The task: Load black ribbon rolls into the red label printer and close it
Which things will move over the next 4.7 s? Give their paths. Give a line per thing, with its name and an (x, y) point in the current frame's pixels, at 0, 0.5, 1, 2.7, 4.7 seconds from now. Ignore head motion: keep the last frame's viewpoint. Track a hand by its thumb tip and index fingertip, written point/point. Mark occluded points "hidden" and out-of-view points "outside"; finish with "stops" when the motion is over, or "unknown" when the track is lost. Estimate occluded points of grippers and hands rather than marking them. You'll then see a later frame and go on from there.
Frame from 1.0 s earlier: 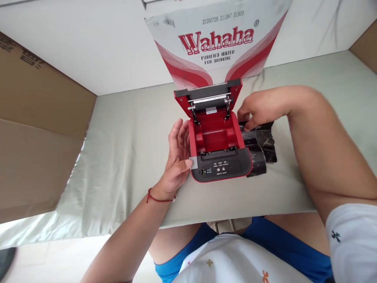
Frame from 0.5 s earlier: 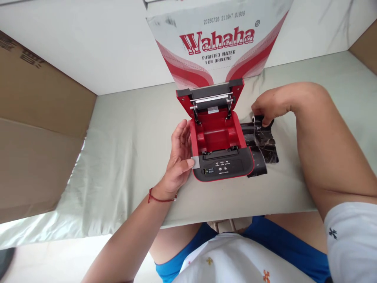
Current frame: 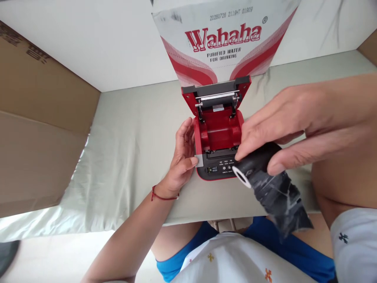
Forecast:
black ribbon roll with crumpled tail: (257, 164) (221, 144) (222, 139) (225, 159) (222, 147)
left hand: (198, 164)/(190, 120) (202, 173)/(196, 131) (209, 182)/(213, 154) (200, 178)/(188, 143) (200, 161)/(190, 119)
right hand: (259, 161)/(241, 149) (222, 138)/(224, 140) (230, 137)/(227, 137) (257, 155)/(255, 150) (229, 148)/(233, 152)

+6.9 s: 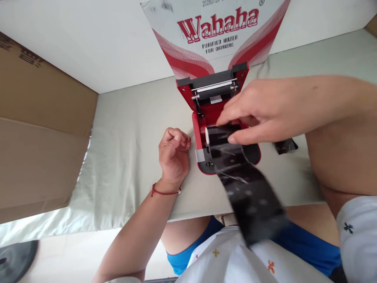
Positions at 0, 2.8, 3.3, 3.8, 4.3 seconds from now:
black ribbon roll with smoother tail: (223, 136) hidden (219, 134) (258, 104) (254, 126)
left hand: (181, 132)/(181, 144) (202, 157)/(185, 112) (163, 124)/(189, 118) (194, 138)/(169, 149) (171, 131)/(167, 154)

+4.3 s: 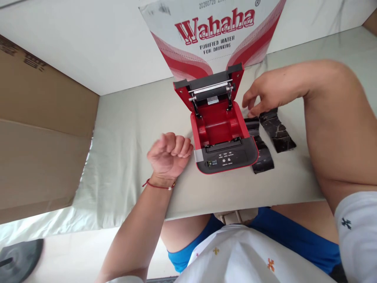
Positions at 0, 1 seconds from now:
left hand: (170, 131)/(166, 153) (150, 122)/(160, 152)

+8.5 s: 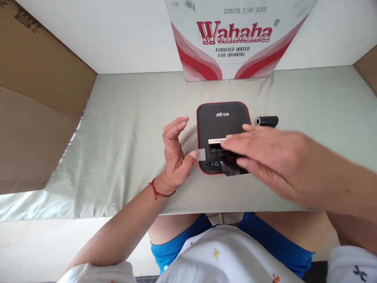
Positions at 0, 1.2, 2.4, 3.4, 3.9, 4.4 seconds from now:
black ribbon roll with smoother tail: (231, 161) (235, 162) (244, 161) (243, 162) (257, 156) (248, 159)
left hand: (198, 157)/(186, 125) (200, 141)/(201, 116) (219, 154)/(203, 110) unknown
right hand: (245, 156)/(226, 146) (246, 179)/(234, 175) (251, 179)/(239, 170) (249, 179)/(234, 172) (246, 195)/(236, 177) (238, 125)/(237, 126)

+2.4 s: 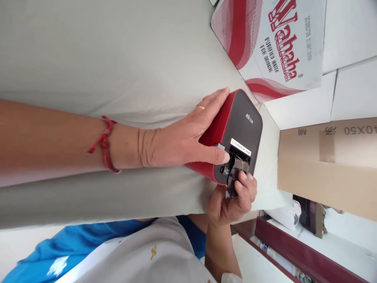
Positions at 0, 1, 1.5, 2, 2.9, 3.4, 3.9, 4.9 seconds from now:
black ribbon roll with crumpled tail: hidden hidden hidden hidden hidden hidden (303, 182) (236, 156)
black ribbon roll with smoother tail: (237, 171) (239, 174) (244, 170) (248, 174) (252, 193) (260, 165) stops
right hand: (224, 187)/(236, 182) (226, 188)/(239, 186) (209, 199)/(218, 183) (260, 139)/(251, 138) (257, 168)/(256, 164) (246, 144)/(246, 135) (287, 185)/(276, 163) (290, 122)/(277, 109)

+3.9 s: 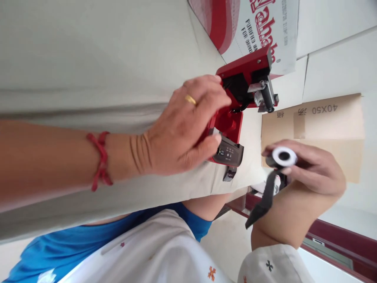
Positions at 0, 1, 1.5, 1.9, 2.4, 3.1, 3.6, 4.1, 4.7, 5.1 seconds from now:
red label printer with black lid: (227, 130) (221, 120) (223, 120) (230, 121) (231, 122) (232, 125) (230, 124) (226, 128) (221, 121) (227, 127)
black ribbon roll with crumpled tail: (281, 157) (228, 143) (235, 153) (238, 162) (238, 162) (232, 154) (231, 154) (231, 133) (217, 129) (259, 152)
left hand: (220, 146)/(235, 113) (223, 190)/(233, 186) (222, 193)/(228, 190) (221, 163)/(239, 149) (209, 149)/(234, 134) (213, 149)/(209, 151) (209, 143)/(209, 144) (209, 138)/(202, 141) (206, 139)/(213, 141) (206, 133)/(211, 139)
right hand: (269, 161)/(260, 145) (271, 109)/(261, 98) (246, 146)/(238, 128) (242, 152)/(231, 133) (240, 151)/(232, 137) (230, 173)/(226, 164) (231, 171)/(228, 165) (237, 169)/(232, 167) (217, 130)/(216, 125) (259, 156)/(251, 149)

